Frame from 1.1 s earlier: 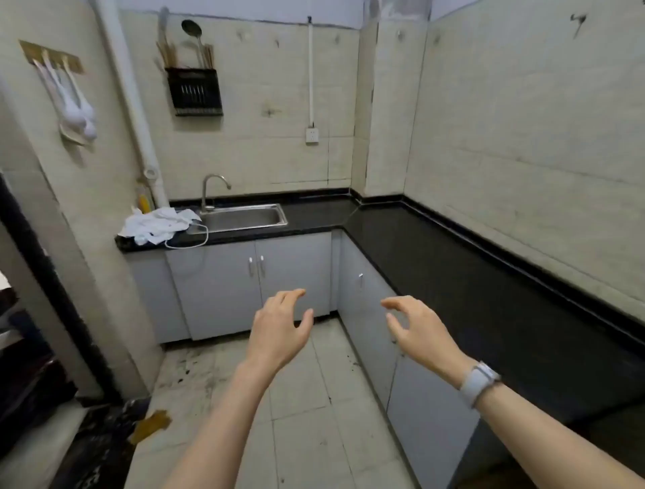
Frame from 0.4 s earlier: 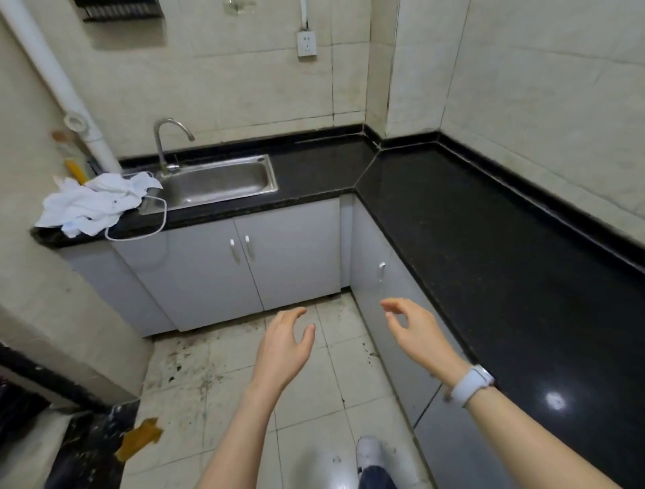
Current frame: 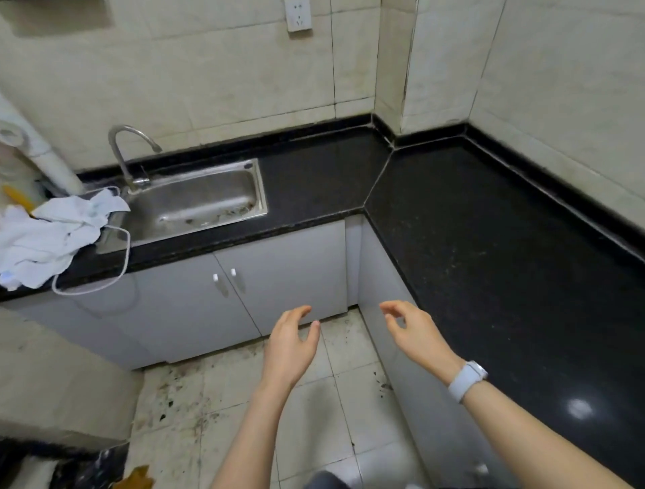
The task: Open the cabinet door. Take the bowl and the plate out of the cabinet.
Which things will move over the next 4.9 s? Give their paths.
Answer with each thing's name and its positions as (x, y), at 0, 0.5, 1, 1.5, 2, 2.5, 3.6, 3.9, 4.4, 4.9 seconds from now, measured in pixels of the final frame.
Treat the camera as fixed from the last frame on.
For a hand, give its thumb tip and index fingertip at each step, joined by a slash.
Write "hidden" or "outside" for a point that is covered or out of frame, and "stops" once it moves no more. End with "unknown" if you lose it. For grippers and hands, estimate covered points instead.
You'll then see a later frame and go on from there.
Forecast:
grey cabinet door: (374, 285) (374, 285) (374, 285) (374, 285) (362, 277) (335, 262) (319, 244) stops
white plate with red floral rim: hidden hidden hidden hidden (409, 290) (409, 290) (409, 290) (413, 292) (401, 294) (353, 290)
left hand: (315, 319)/(310, 304) (350, 249)/(354, 245) (383, 297)/(389, 295) (394, 319)/(398, 317) (342, 304)/(346, 315) (304, 272)/(313, 258) (384, 257)/(389, 237) (389, 252)/(388, 236) (380, 254)/(387, 237) (354, 265)/(368, 254)
right hand: (386, 313)/(377, 304) (389, 271)/(393, 267) (406, 330)/(418, 352) (423, 337)/(437, 377) (343, 331)/(352, 321) (297, 305)/(303, 292) (394, 313)/(400, 316) (413, 301)/(416, 301) (403, 311)/(405, 309) (358, 323)/(354, 319)

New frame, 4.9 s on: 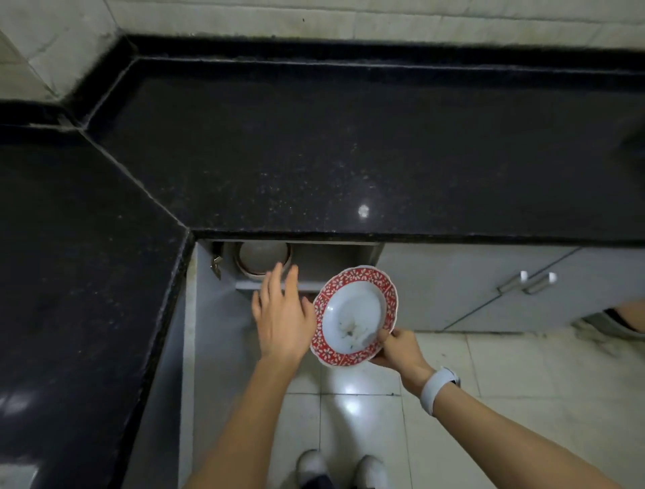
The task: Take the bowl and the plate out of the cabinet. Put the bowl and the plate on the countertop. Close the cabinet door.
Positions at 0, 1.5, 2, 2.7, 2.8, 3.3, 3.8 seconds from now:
white plate with red floral rim: (354, 316) outside outside outside outside outside hidden
left hand: (302, 297)/(292, 265) outside outside/(642, 81) outside/(627, 74) (643, 79)/(616, 77) outside/(626, 170) outside/(613, 371)
right hand: (375, 332)/(369, 336) outside outside outside outside outside outside/(644, 324)

